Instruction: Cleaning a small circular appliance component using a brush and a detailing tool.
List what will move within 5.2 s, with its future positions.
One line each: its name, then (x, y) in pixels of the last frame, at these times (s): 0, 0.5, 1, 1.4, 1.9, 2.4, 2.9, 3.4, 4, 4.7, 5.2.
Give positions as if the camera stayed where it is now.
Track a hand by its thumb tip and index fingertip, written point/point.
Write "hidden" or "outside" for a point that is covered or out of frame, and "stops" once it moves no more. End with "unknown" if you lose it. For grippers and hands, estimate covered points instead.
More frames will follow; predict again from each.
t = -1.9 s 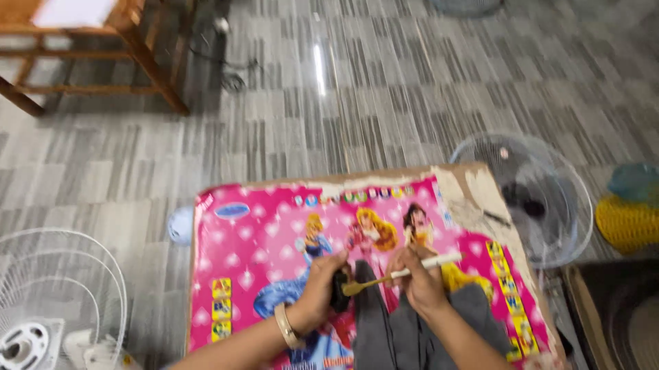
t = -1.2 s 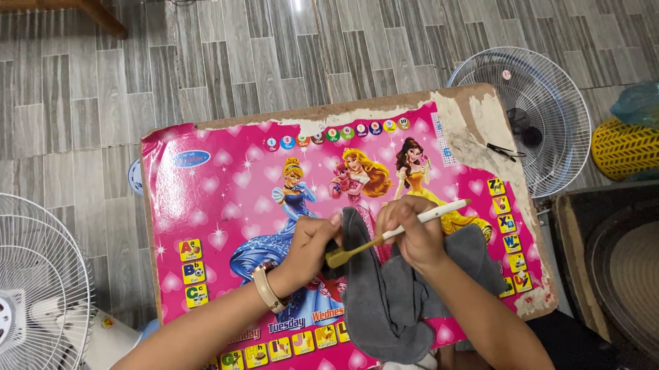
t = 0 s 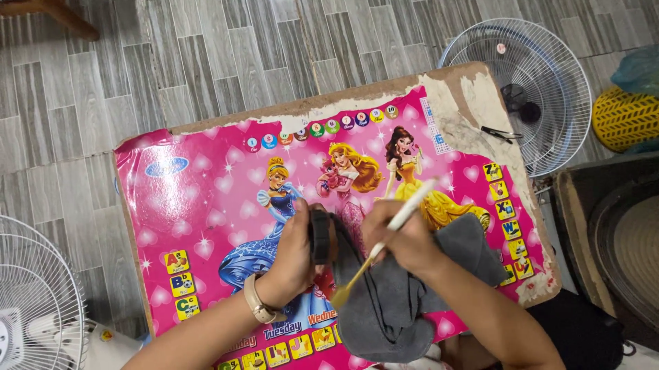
black plastic ring nut: (320, 237) (317, 233) (311, 252) (314, 248) (322, 246) (345, 230) (347, 205) (334, 232) (330, 243) (330, 266) (338, 259)
white-handled brush with yellow head: (383, 242) (388, 240) (415, 233) (390, 239) (400, 239) (409, 206) (398, 199) (397, 222) (389, 229) (416, 216) (404, 239)
left hand: (295, 195)/(323, 230) (289, 195)/(317, 232) (281, 200)/(315, 241) (281, 200)/(316, 244) (291, 198)/(327, 241) (331, 185)/(348, 214) (329, 170)/(349, 199) (312, 204)/(333, 223) (303, 217)/(333, 217) (307, 213)/(325, 254) (320, 220)/(336, 260)
right hand: (365, 231)/(371, 237) (399, 217)/(386, 236) (435, 212)/(411, 231) (399, 219)/(390, 235) (406, 219)/(399, 236) (428, 168)/(429, 180) (431, 171)/(420, 184) (403, 201)/(393, 219) (392, 209)/(387, 225) (433, 190)/(427, 202) (411, 212)/(413, 230)

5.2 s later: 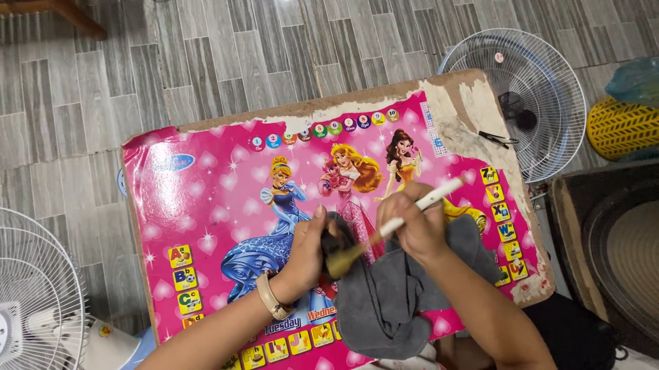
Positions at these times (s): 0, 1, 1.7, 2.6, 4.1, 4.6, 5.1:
black plastic ring nut: (335, 242) (331, 255) (336, 275) (322, 246) stops
white-handled brush with yellow head: (397, 222) (402, 232) (401, 232) (406, 192) (372, 208) (393, 195) (382, 210)
left hand: (319, 204)/(333, 243) (312, 208)/(326, 249) (301, 252)/(327, 269) (305, 198)/(345, 192) (302, 202)/(356, 215) (296, 208)/(352, 224) (288, 209)/(347, 226)
right hand: (404, 196)/(406, 214) (408, 207)/(408, 224) (404, 195)/(405, 218) (417, 161)/(406, 187) (374, 190)/(366, 203) (383, 188)/(374, 198) (374, 203)/(369, 217)

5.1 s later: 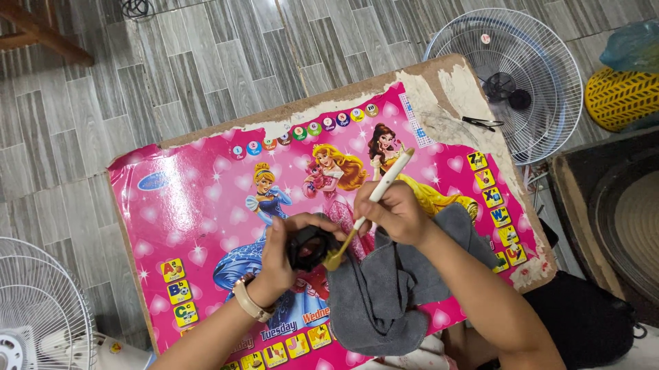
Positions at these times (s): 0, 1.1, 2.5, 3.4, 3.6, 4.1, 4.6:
black plastic ring nut: (310, 249) (305, 240) (321, 243) (325, 257) (324, 256) (326, 256) (299, 220)
white-handled brush with yellow head: (370, 208) (376, 197) (387, 199) (382, 206) (383, 202) (400, 193) (372, 236)
left hand: (271, 214)/(336, 226) (266, 210)/(327, 218) (293, 198)/(348, 226) (297, 198)/(353, 250) (296, 198)/(351, 252) (298, 199)/(352, 240) (274, 206)/(306, 186)
right hand: (360, 201)/(357, 215) (368, 189)/(361, 202) (384, 190)/(377, 200) (376, 202)/(368, 209) (376, 201)/(367, 209) (395, 185)/(385, 199) (350, 233)/(365, 232)

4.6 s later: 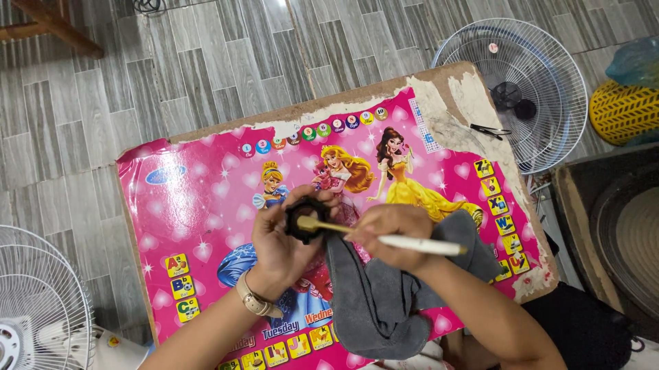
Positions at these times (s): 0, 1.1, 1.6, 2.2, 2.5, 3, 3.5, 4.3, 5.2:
black plastic ring nut: (306, 219) (297, 227) (302, 229) (303, 220) (317, 224) (333, 210) (319, 214) (335, 212) (337, 218)
white-handled brush with yellow head: (379, 237) (361, 258) (371, 235) (367, 230) (365, 231) (379, 204) (397, 187) (381, 178) (376, 185)
left hand: (281, 204)/(314, 185) (279, 207)/(298, 204) (283, 204)/(304, 202) (271, 201)/(293, 205) (291, 211)/(308, 207) (302, 200)/(321, 206) (299, 201)/(323, 182) (316, 193)/(346, 187) (326, 177)/(357, 199)
right hand: (357, 234)/(371, 234) (343, 260)/(360, 260) (357, 247)/(365, 237) (341, 236)/(330, 211) (333, 244)/(335, 219) (348, 210)/(347, 198) (381, 177)/(364, 172) (380, 174)/(370, 177) (389, 169)/(377, 183)

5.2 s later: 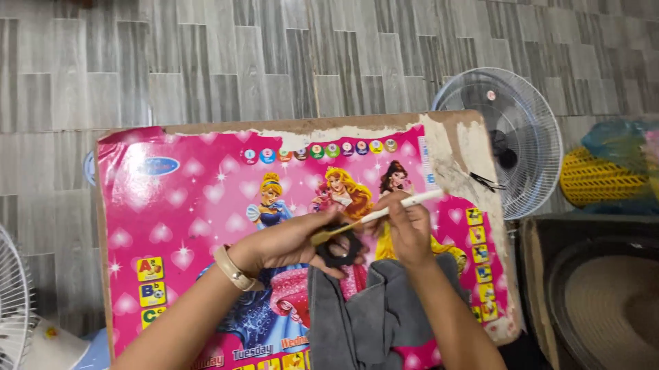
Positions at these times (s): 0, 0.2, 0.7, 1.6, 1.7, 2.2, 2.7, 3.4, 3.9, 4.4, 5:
black plastic ring nut: (338, 246) (339, 246) (342, 247) (341, 243) (341, 244) (342, 243) (342, 242) (343, 221) (342, 214) stops
white-handled brush with yellow head: (377, 214) (382, 217) (380, 222) (388, 226) (383, 213) (385, 226) (388, 223) (397, 202) (393, 206) stops
left hand: (335, 203)/(358, 227) (337, 205)/(358, 230) (339, 208)/(360, 228) (338, 211)/(360, 224) (338, 211)/(360, 224) (340, 208)/(365, 223) (339, 209)/(362, 223) (327, 184)/(361, 200) (323, 179)/(358, 187) stops
right hand: (394, 201)/(378, 211) (397, 203)/(381, 214) (393, 212)/(379, 219) (396, 204)/(385, 215) (397, 203)/(385, 212) (394, 205)/(383, 215) (397, 206)/(384, 217) (417, 194)/(398, 196) (411, 196)/(394, 197) stops

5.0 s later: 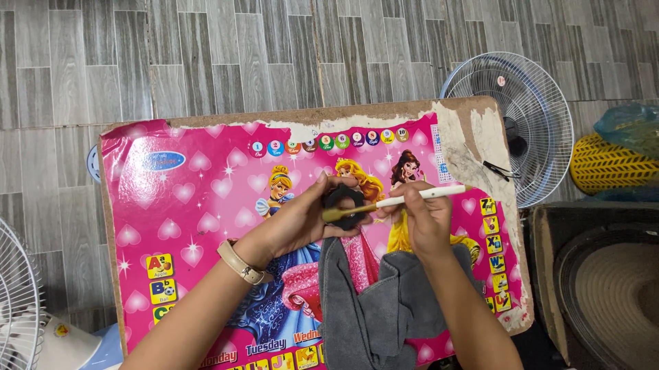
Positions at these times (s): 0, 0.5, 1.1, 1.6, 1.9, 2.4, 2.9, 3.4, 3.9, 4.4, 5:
black plastic ring nut: (344, 207) (344, 208) (343, 211) (338, 212) (342, 218) (337, 219) (338, 219) (338, 221) (339, 223) (334, 214) (328, 213)
white-handled brush with yellow head: (394, 200) (391, 205) (405, 195) (402, 190) (396, 195) (385, 207) (392, 206) (391, 212) (390, 228) (401, 197) (378, 207)
left hand: (322, 171)/(359, 181) (323, 172)/(358, 180) (325, 200)/(364, 179) (327, 192)/(365, 182) (323, 199)/(368, 177) (327, 188)/(352, 198) (328, 189)/(352, 198) (330, 189)/(365, 197) (330, 187)/(365, 194) (324, 193)/(365, 178) (286, 171)/(345, 188)
right hand: (413, 188)/(395, 191) (407, 190)/(390, 194) (425, 182)/(408, 185) (424, 180)/(407, 177) (418, 186)/(408, 185) (406, 191)/(394, 199) (416, 188)/(400, 202) (412, 191)/(399, 206) (404, 201)/(393, 218) (438, 181)/(414, 191) (402, 198)/(387, 200)

